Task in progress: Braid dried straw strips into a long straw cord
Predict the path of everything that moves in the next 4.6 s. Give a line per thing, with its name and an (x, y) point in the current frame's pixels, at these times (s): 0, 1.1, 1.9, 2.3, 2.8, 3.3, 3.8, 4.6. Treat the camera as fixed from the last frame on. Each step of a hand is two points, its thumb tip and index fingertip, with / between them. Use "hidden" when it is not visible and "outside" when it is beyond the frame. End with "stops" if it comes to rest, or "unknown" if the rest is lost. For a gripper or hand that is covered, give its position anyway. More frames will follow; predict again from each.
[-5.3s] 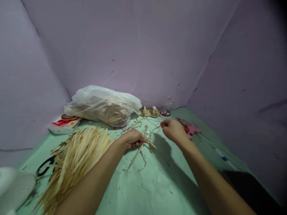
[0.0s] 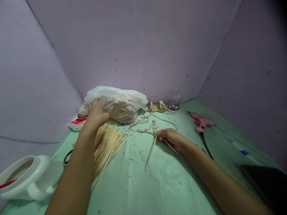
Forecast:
long dried straw strip: hidden (140, 149) (174, 172) (176, 167) (165, 170) (168, 176) (163, 168) (162, 167)
left hand: (108, 111)/(108, 105) (141, 133)/(139, 132) (160, 140)/(154, 141) (158, 142)/(155, 141) (154, 133)/(150, 138) (164, 141)/(162, 146) (152, 131)/(150, 126) (154, 131)/(153, 135)

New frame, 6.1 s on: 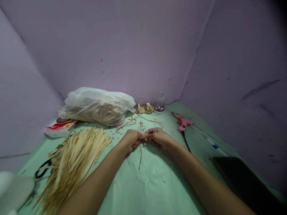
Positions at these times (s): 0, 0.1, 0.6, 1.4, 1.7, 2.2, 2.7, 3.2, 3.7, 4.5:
long dried straw strip: hidden hidden hidden hidden hidden (112, 160) (118, 158) (148, 179) (148, 173) (148, 172)
left hand: (145, 137)/(144, 138) (145, 138)/(143, 138) (143, 138)/(139, 137) (143, 140)/(143, 138) (142, 139)/(142, 141) (127, 136)/(124, 137) (133, 138)/(132, 140) (142, 145)/(142, 148) (144, 143)/(143, 147) (138, 139)/(138, 140)

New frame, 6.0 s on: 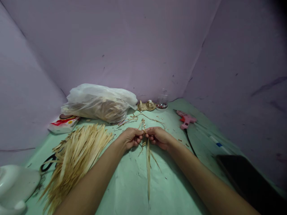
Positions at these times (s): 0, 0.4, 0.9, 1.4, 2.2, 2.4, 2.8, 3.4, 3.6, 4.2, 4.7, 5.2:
long dried straw strip: (149, 167) (145, 165) (140, 164) (153, 171) (172, 169) (166, 161) (169, 162) (166, 160) (165, 163) (164, 164) (163, 164) (155, 167)
right hand: (146, 134)/(146, 135) (147, 134)/(146, 134) (146, 133)/(146, 134) (148, 133)/(147, 136) (148, 144)/(147, 146) (159, 136)/(162, 140) (161, 148)/(161, 151) (156, 134)/(154, 132) (146, 132)/(144, 131) (144, 134)/(145, 135) stops

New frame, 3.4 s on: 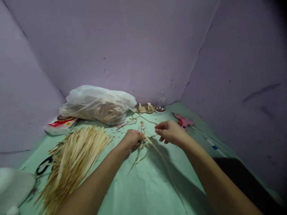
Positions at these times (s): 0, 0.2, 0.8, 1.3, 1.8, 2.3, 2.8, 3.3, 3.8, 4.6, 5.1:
long dried straw strip: (165, 162) (164, 166) (163, 166) (162, 167) (154, 170) (146, 173) (138, 177) (130, 174) (135, 174) stops
left hand: (146, 138)/(144, 138) (144, 136)/(143, 136) (141, 140)/(141, 141) (140, 134)/(139, 137) (142, 138)/(142, 139) (142, 139)/(142, 139) (142, 139)/(142, 138) (142, 140)/(143, 139) (140, 140)/(138, 141) (136, 134)/(134, 137) (141, 139)/(140, 140)
right hand: (155, 136)/(153, 134) (146, 135)/(143, 133) (143, 137)/(144, 138) (145, 136)/(145, 136) (144, 136)/(144, 138) (146, 140)/(146, 143) (154, 154)/(153, 158) (143, 139)/(143, 139) stops

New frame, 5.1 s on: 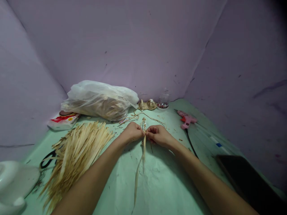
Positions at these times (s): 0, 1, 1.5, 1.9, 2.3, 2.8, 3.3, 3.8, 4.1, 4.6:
long dried straw strip: (138, 170) (137, 168) (156, 167) (154, 167) (154, 168) (152, 169) (153, 167) (150, 168) (148, 168) (152, 168)
left hand: (143, 136)/(142, 137) (144, 131)/(148, 135) (147, 134)/(145, 136) (146, 136)/(144, 136) (144, 136)/(144, 135) (145, 136)/(143, 136) (143, 137)/(144, 136) (149, 143)/(147, 142) (144, 134)/(144, 134) (117, 127)/(117, 127)
right hand: (146, 135)/(147, 137) (147, 134)/(147, 134) (147, 134)/(147, 135) (149, 134)/(148, 137) (148, 137)/(148, 139) (159, 132)/(159, 133) (145, 135)/(146, 135) (147, 136)/(146, 135) (148, 135)/(147, 134) (146, 135)/(148, 136)

